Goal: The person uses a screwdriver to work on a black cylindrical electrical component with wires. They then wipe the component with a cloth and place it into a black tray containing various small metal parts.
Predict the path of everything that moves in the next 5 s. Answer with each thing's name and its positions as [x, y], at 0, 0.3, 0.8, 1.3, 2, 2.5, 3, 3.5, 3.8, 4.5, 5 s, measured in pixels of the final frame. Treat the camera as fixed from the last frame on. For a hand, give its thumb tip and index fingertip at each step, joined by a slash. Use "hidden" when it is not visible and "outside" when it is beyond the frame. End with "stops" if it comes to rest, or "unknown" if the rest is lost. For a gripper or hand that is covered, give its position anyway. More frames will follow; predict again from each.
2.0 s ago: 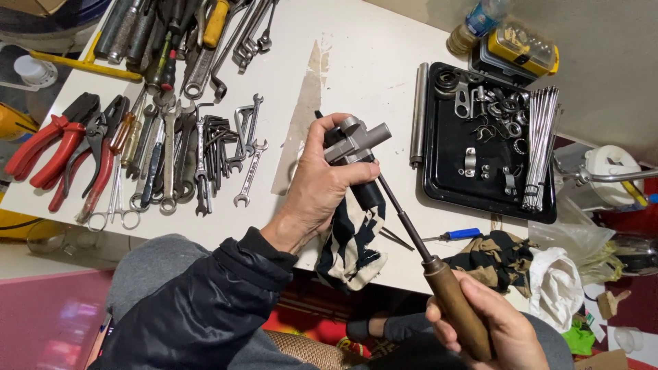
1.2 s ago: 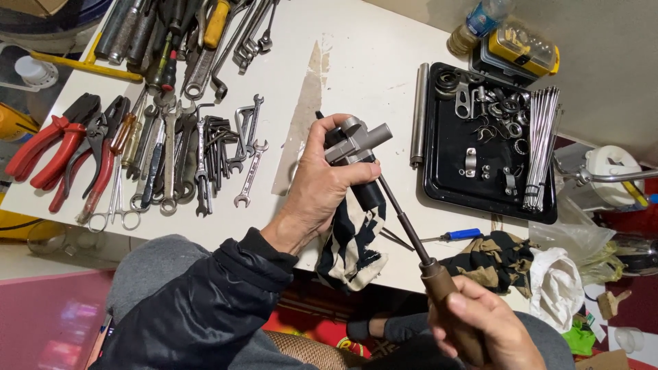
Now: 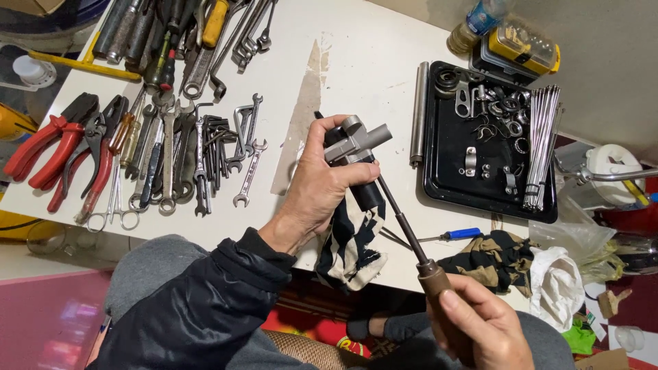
black and silver ignition switch with wires: [355, 154] [352, 156] [357, 156] [330, 136] [329, 139] [359, 142] [382, 165] [386, 165] [401, 165] [401, 169] [399, 184]
wooden-handled screwdriver: [425, 261] [418, 264] [420, 263] [423, 214] [382, 144] stops
black and cream striped cloth: [351, 242] [351, 242] [351, 242] [351, 242] [351, 242] [364, 221] [430, 203] [439, 198] [431, 228] [430, 234] [431, 238]
left hand: [376, 172]/[351, 124] [374, 169]/[349, 124] [374, 166]/[350, 122] [306, 107]/[322, 115] [310, 111]/[327, 129] [345, 124]/[336, 110] [386, 173]/[368, 144] [383, 173]/[369, 146] [400, 186]/[388, 146] [407, 183]/[396, 155] [416, 192]/[411, 190]
right hand: [444, 293]/[427, 282] [436, 295]/[422, 276] [439, 285]/[421, 298] [424, 237]/[431, 225] [367, 235]/[382, 201] [383, 206]/[381, 194] [400, 202]/[416, 177] [392, 208]/[423, 180] [419, 194]/[428, 187] [430, 186]/[447, 186] [443, 178]/[447, 176]

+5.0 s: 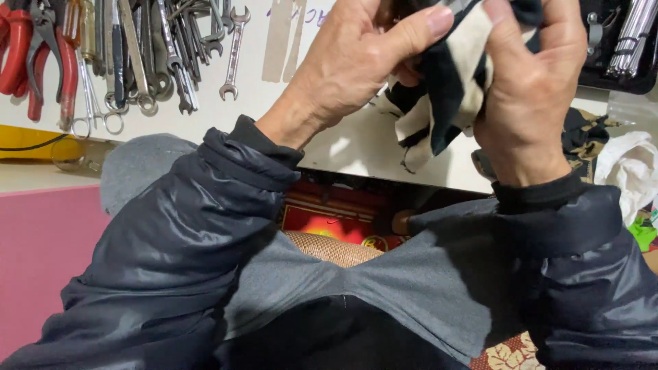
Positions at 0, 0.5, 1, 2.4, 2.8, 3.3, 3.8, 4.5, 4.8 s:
black and silver ignition switch with wires: [416, 12] [434, 8] [432, 10] [397, 28] [418, 28] [399, 15] [410, 36] [400, 21] [404, 5]
black and cream striped cloth: [458, 77] [476, 45] [436, 83] [448, 52] [451, 82] [463, 47] [450, 88] [486, 46] [453, 26]
left hand: [442, 18]/[437, 23] [432, 0]/outside [433, 6]/outside [429, 23]/outside [445, 35]/outside outside outside outside outside
right hand: outside outside [472, 21]/outside [455, 28]/[467, 3] [462, 35]/[478, 38] [524, 3]/outside [478, 19]/[492, 11] outside [451, 46]/[463, 16]

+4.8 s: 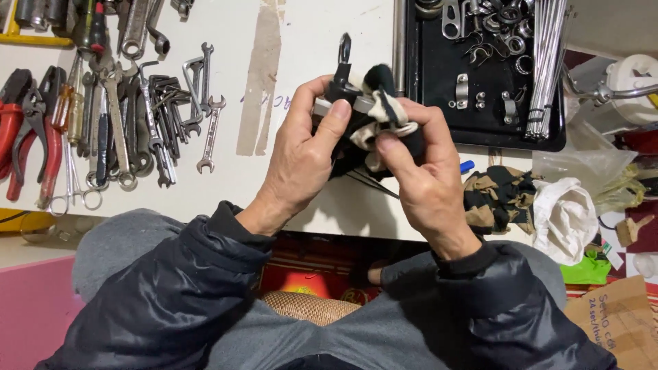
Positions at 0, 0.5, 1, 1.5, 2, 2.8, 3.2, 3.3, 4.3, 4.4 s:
black and silver ignition switch with wires: [344, 109] [368, 120] [365, 118] [339, 92] [314, 115] [345, 126] [344, 129] [336, 124] stops
black and cream striped cloth: [382, 123] [388, 167] [383, 182] [376, 136] [376, 157] [380, 124] [372, 124] [368, 113] [384, 157] [366, 157]
left hand: [344, 104]/[344, 82] [365, 127]/[360, 84] [377, 138]/[357, 79] [349, 102]/[334, 70] [296, 73]/[314, 78] [329, 101]/[357, 116] [326, 108]/[351, 120] [324, 106]/[348, 118] [303, 90]/[330, 104] [305, 90]/[332, 104]
right hand: [383, 138]/[389, 117] [397, 146]/[406, 126] [398, 147]/[414, 134] [398, 136]/[412, 122] [419, 127]/[422, 116] [381, 126]/[390, 114] [365, 136]/[369, 123] [355, 144]/[359, 130] [389, 147]/[385, 132] [370, 150]/[369, 130]

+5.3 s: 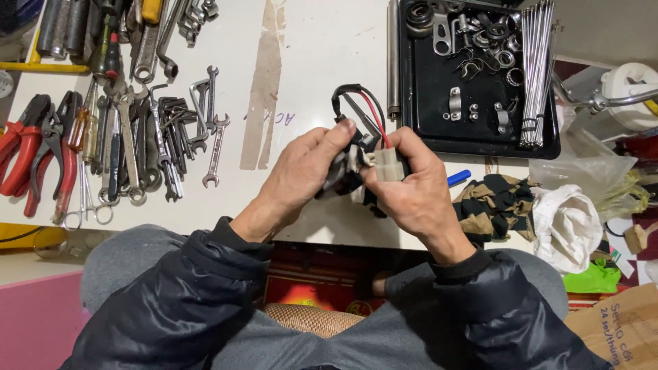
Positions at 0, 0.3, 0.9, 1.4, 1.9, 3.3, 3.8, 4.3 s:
black and silver ignition switch with wires: [344, 162] [355, 159] [341, 160] [333, 160] [338, 163] [362, 154] [344, 158] [348, 162]
black and cream striped cloth: [368, 177] [396, 170] [361, 157] [348, 145] [352, 142] [407, 136] [377, 153] [381, 159]
left hand: [355, 125]/[351, 160] [356, 143]/[354, 157] [337, 137]/[343, 145] [337, 142]/[344, 159] [342, 143]/[348, 156] [359, 142]/[365, 128] [342, 136]/[345, 149] [353, 145]/[352, 151]
right hand: [361, 174]/[372, 160] [409, 132]/[415, 126] [358, 169]/[359, 141] [344, 179]/[347, 155] [350, 177]/[353, 167] [428, 131]/[436, 112] [373, 173]/[385, 128] [381, 145]/[384, 137]

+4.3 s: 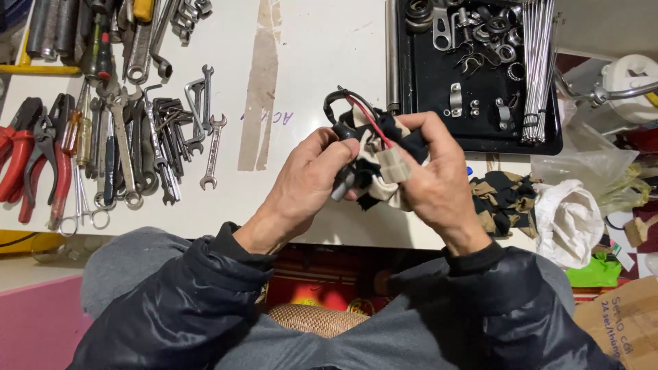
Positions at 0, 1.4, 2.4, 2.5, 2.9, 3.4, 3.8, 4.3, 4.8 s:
black and silver ignition switch with wires: [350, 162] [345, 145] [357, 153] [357, 158] [355, 164] [361, 167] [357, 162] [358, 160] [355, 165]
black and cream striped cloth: [382, 159] [417, 138] [380, 153] [379, 155] [389, 168] [383, 170] [402, 154] [399, 154] [380, 173]
left hand: [354, 145]/[353, 151] [320, 104]/[345, 115] [358, 126]/[356, 135] [356, 126]/[353, 140] [359, 131]/[354, 147] [365, 128]/[343, 160] [350, 119]/[353, 141] [353, 117]/[352, 134] [362, 127]/[353, 144]
right hand: [383, 145]/[386, 137] [441, 119]/[418, 118] [374, 157]/[374, 152] [377, 165]/[373, 160] [382, 174]/[376, 170] [380, 169]/[384, 163] [411, 143]/[406, 119] [404, 144]/[400, 136] [372, 175]/[370, 166]

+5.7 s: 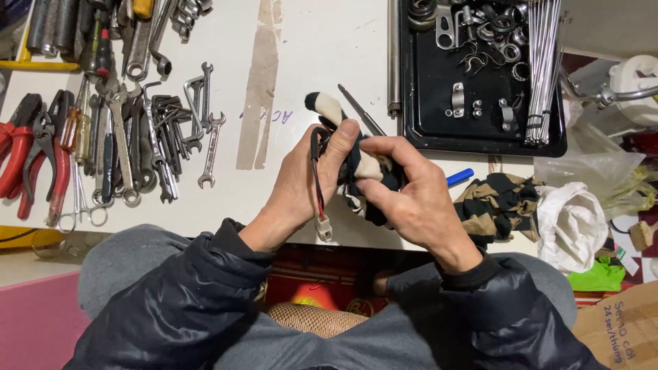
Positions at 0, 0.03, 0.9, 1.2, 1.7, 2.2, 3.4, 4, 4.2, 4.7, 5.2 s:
black and silver ignition switch with wires: [339, 164] [340, 165] [350, 163] [350, 159] [354, 153] [344, 140] [365, 169] [363, 173] [370, 180] [334, 148] [368, 149]
black and cream striped cloth: [362, 168] [362, 168] [372, 176] [374, 187] [387, 142] [387, 165] [397, 165] [391, 176] [402, 169] [428, 173] [468, 174]
left hand: [356, 120]/[343, 154] [357, 121]/[343, 156] [353, 117]/[347, 135] [359, 124]/[348, 124] [353, 118]/[355, 121] [335, 124]/[342, 121] [359, 136]/[368, 151] [365, 148]/[368, 166] [372, 152]/[375, 167] [319, 95]/[352, 116] [347, 83]/[396, 122]
right hand: [364, 183]/[364, 147] [367, 182]/[365, 151] [369, 173]/[369, 161] [377, 163]/[370, 156] [369, 177]/[380, 152] [397, 149]/[393, 160] [398, 140]/[394, 134] [394, 146]/[390, 140] [404, 139]/[403, 135] [429, 146]/[426, 139] [475, 139]/[470, 121]

